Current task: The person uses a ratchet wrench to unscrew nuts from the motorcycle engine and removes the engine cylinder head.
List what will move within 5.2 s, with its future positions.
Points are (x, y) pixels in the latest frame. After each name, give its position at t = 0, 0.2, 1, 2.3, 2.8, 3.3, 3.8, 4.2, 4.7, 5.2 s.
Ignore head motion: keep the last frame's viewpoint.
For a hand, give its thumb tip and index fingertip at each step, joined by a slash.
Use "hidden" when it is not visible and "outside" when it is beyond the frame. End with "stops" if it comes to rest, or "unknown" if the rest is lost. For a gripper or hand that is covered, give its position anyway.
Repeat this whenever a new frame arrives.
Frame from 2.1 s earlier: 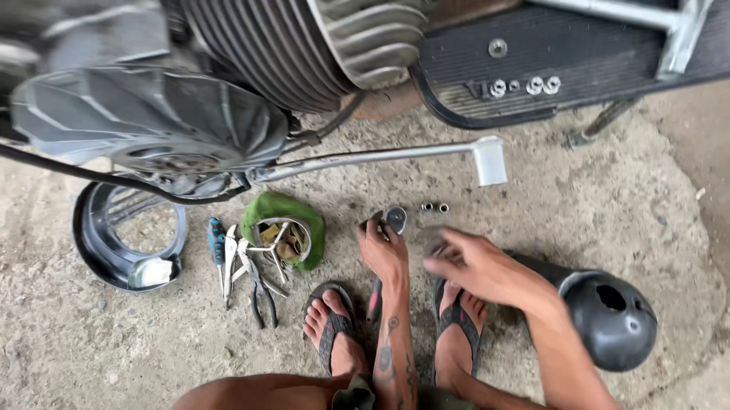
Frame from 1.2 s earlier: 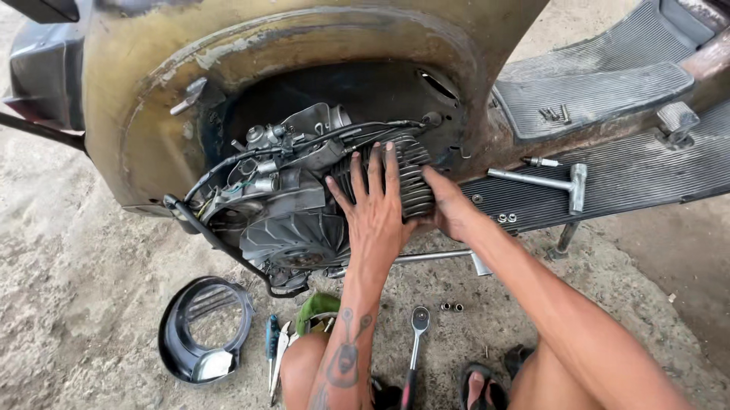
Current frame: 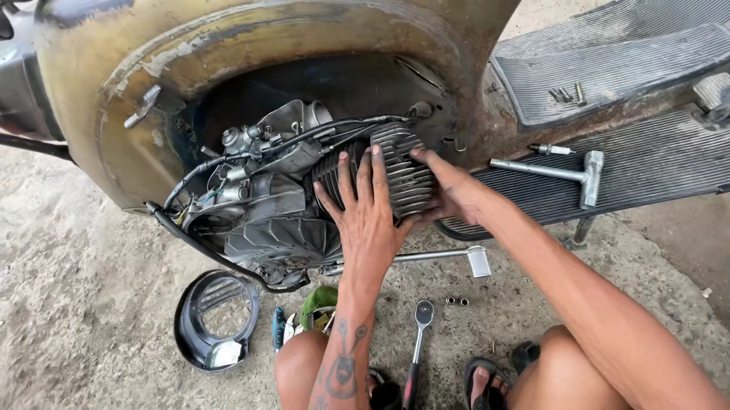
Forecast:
small metal washer: hidden hidden hidden (484, 202) (484, 203) (484, 204) (491, 195) (491, 203) (493, 207) (468, 215)
left hand: (416, 223)/(376, 149) (419, 223)/(377, 148) (421, 223)/(372, 156) (425, 223)/(370, 156) (426, 222)/(374, 156) (426, 224)/(373, 156) (425, 223)/(374, 157) (425, 223)/(374, 156) (425, 222)/(374, 156) (443, 228)/(433, 201)
right hand: (407, 151)/(413, 169) (431, 160)/(434, 143) (429, 189)/(423, 175) (487, 201)/(490, 203) (481, 192)/(482, 193) (485, 206)/(486, 206) (493, 197)/(498, 198) (499, 205)/(494, 203) (496, 205)/(494, 207) (473, 214)/(470, 212)

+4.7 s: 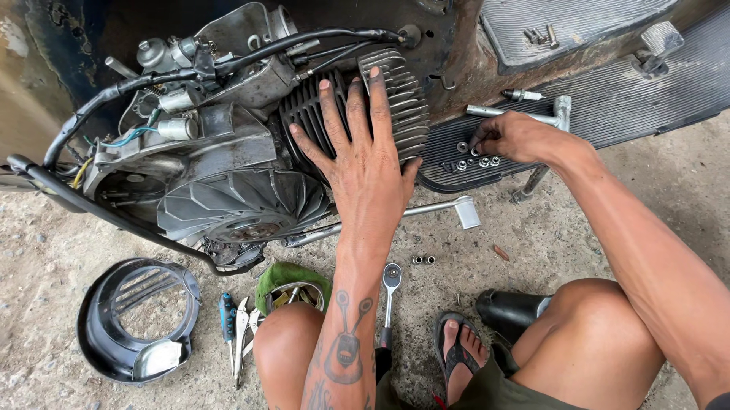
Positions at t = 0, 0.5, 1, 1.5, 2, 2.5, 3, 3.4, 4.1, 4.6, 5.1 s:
left hand: (421, 165)/(374, 73) (462, 162)/(454, 127) (482, 172)/(475, 161) (467, 169)/(475, 175) (468, 192)/(466, 192) (457, 198)/(441, 197) (447, 166)/(448, 168) (452, 159)/(457, 163) (459, 153)/(460, 151) (456, 156)/(454, 144) (430, 152)/(416, 157)
right hand: (479, 149)/(475, 153) (483, 149)/(476, 148) (491, 160)/(472, 138) (487, 162)/(491, 166) (481, 153)/(482, 156) (471, 149)/(470, 144) (465, 151)/(464, 153) (472, 152)/(470, 155) (470, 161)/(468, 153) (470, 152)/(472, 151) (465, 117)/(466, 116)

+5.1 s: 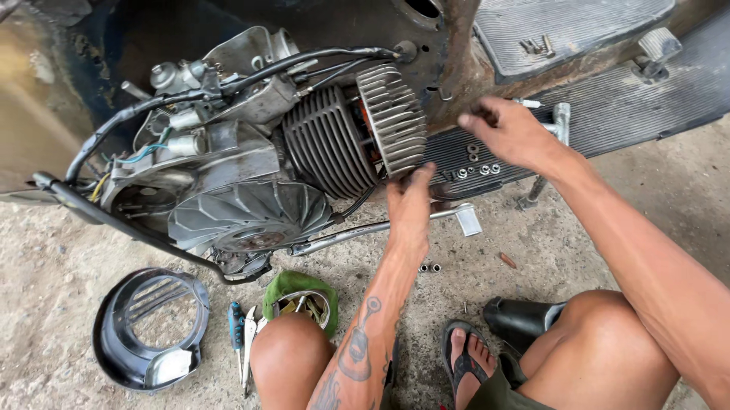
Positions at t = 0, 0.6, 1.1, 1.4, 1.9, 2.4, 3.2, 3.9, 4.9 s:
left hand: (432, 164)/(419, 169) (377, 161)/(400, 156) (375, 160)/(410, 165) (384, 159)/(419, 160) (382, 161)/(421, 156) (421, 201)/(372, 161) (396, 204)/(363, 156) (423, 171)/(382, 141) (392, 180)/(369, 147)
right hand: (465, 129)/(467, 127) (403, 107)/(392, 121) (398, 104)/(388, 115) (403, 108)/(399, 113) (406, 106)/(395, 107) (403, 99)/(399, 112) (421, 96)/(409, 106) (418, 99)/(427, 89) (375, 118)/(402, 109)

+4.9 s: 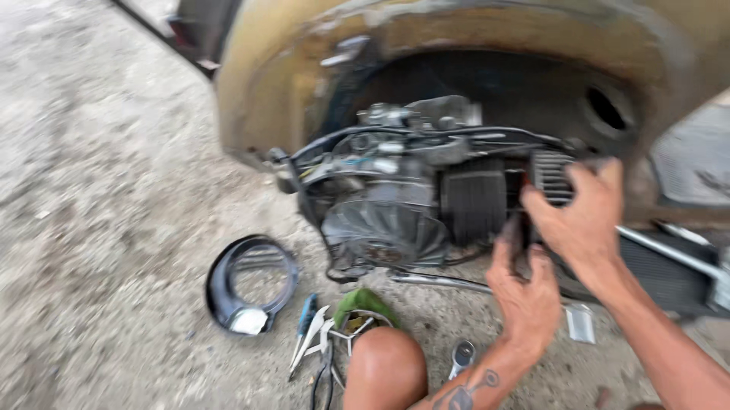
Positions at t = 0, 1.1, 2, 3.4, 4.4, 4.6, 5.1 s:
finned metal cylinder head: (552, 188) (557, 200) (562, 202) (561, 201) (575, 200) (575, 204) (584, 214)
left hand: (535, 248)/(522, 213) (561, 272)/(520, 232) (568, 275)/(520, 226) (564, 270)/(524, 214) (568, 277)/(525, 215) (564, 275)/(523, 215) (538, 268)/(532, 236)
right hand: (532, 191)/(559, 192) (565, 180)/(539, 201) (572, 188)/(549, 196) (570, 191)/(552, 197) (584, 192)/(567, 198) (592, 195)/(584, 200) (600, 206)/(585, 213)

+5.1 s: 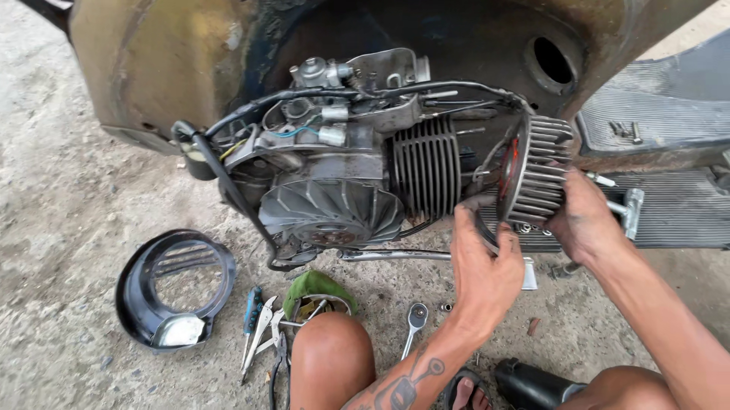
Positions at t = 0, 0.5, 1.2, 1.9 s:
finned metal cylinder head: (536, 171) (536, 172) (559, 236) (604, 286)
left hand: (501, 231)/(492, 200) (512, 233)/(477, 182) (516, 225)/(527, 204) (612, 267)/(591, 206)
right hand: (545, 161)/(531, 169) (543, 158)/(528, 163) (566, 213)/(557, 211) (636, 261)/(619, 252)

